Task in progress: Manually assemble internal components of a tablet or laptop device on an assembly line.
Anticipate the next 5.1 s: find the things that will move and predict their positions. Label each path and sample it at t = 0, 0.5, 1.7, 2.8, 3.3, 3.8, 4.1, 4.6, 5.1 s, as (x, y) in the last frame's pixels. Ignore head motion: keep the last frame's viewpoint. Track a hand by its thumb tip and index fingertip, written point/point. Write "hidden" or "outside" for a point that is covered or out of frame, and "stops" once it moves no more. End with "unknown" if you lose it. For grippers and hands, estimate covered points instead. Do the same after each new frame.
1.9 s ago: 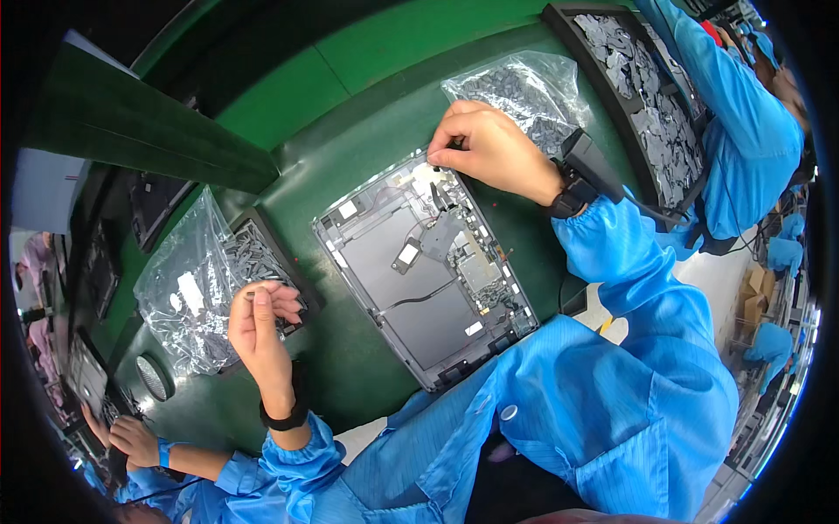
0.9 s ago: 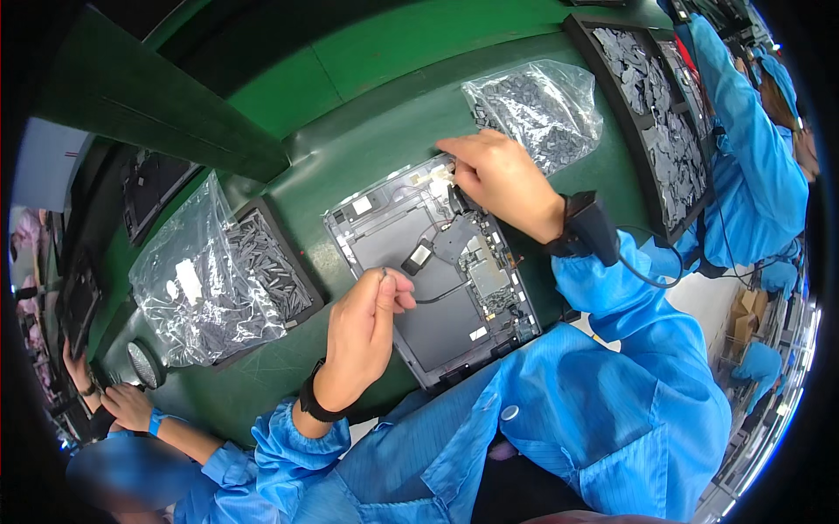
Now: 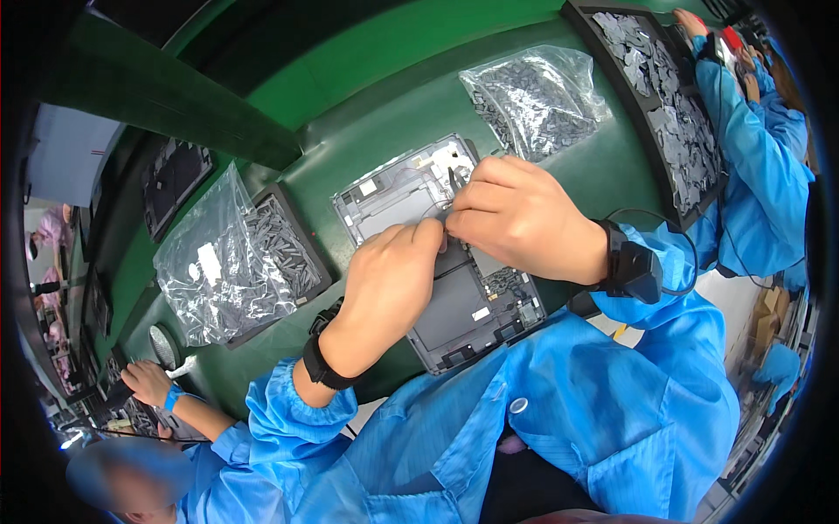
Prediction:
open gray tablet chassis: (442, 254) (442, 254) (442, 254) (442, 254) (442, 254) (442, 189) (402, 25) (326, 31) (326, 31)
small gray foam strip: (443, 219) (434, 146) hidden hidden hidden hidden hidden hidden hidden
left hand: (430, 244)/(431, 245) (422, 156)/(419, 150) (427, 227)/(420, 211) (418, 153)/(418, 143) (389, 288)/(349, 252) (404, 215)/(402, 198) (405, 102)/(403, 94) (408, 197)/(405, 173) (469, 130)/(471, 117)
right hand: (467, 232)/(462, 224) (453, 146)/(455, 141) (472, 223)/(469, 200) (471, 185)/(456, 169) (506, 234)/(500, 179) (586, 219)/(571, 179) (471, 21)/(455, 13) outside outside

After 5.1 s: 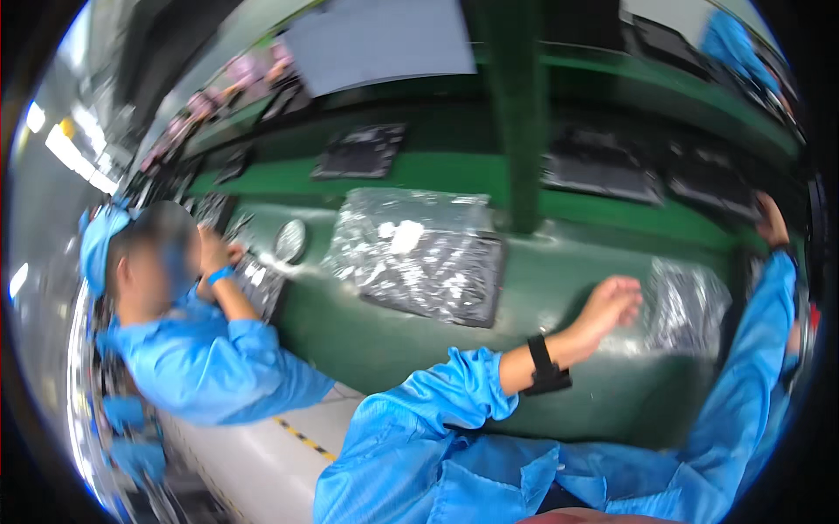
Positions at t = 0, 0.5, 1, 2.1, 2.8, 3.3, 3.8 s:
open gray tablet chassis: (714, 181) (653, 311) (547, 360) (554, 360) stops
left hand: (630, 294)/(635, 285) (605, 265)/(615, 262) (501, 321)/(511, 316) (556, 329)/(565, 322) (453, 290)/(453, 284) (516, 343)/(522, 333) (529, 348)/(537, 337)
right hand: (755, 223)/(757, 193) (647, 394)/(659, 377) (647, 343)/(649, 333) (656, 307)/(658, 301) (630, 302)/(631, 299) (617, 300)/(618, 292) (618, 308)/(620, 289)

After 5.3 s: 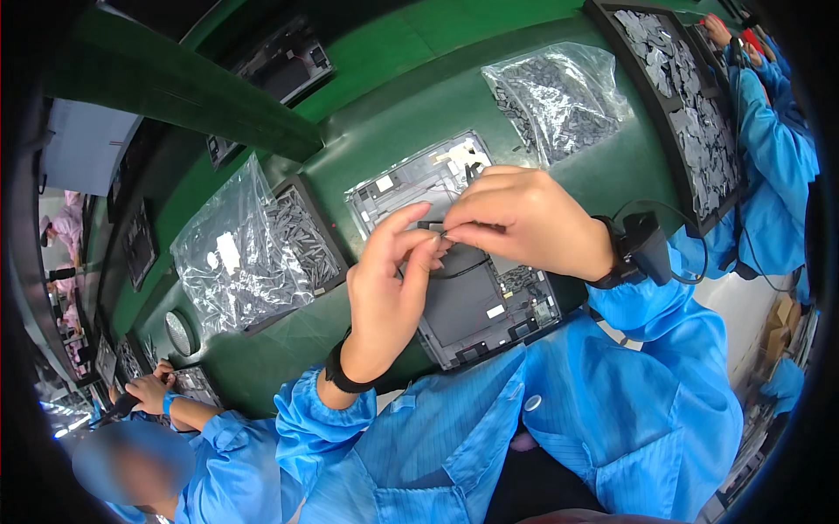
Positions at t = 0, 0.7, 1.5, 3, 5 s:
small gray foam strip: (439, 232) (447, 149) (447, 145) hidden hidden
left hand: (432, 241)/(418, 204) (437, 156)/(432, 151) (437, 160)/(430, 161) (480, 208)/(479, 185) (398, 304)/(371, 271)
right hand: (461, 231)/(456, 221) (467, 151)/(463, 142) (470, 149)/(475, 141) (499, 218)/(509, 199) (515, 238)/(520, 183)

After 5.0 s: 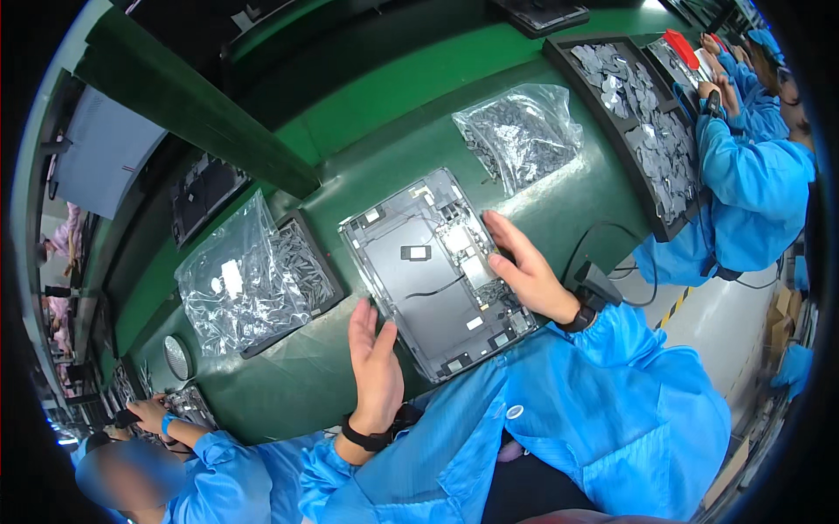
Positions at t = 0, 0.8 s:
left hand: (387, 320)/(363, 294) (406, 309)/(405, 287)
right hand: (488, 258)/(489, 211) (449, 189)/(435, 165)

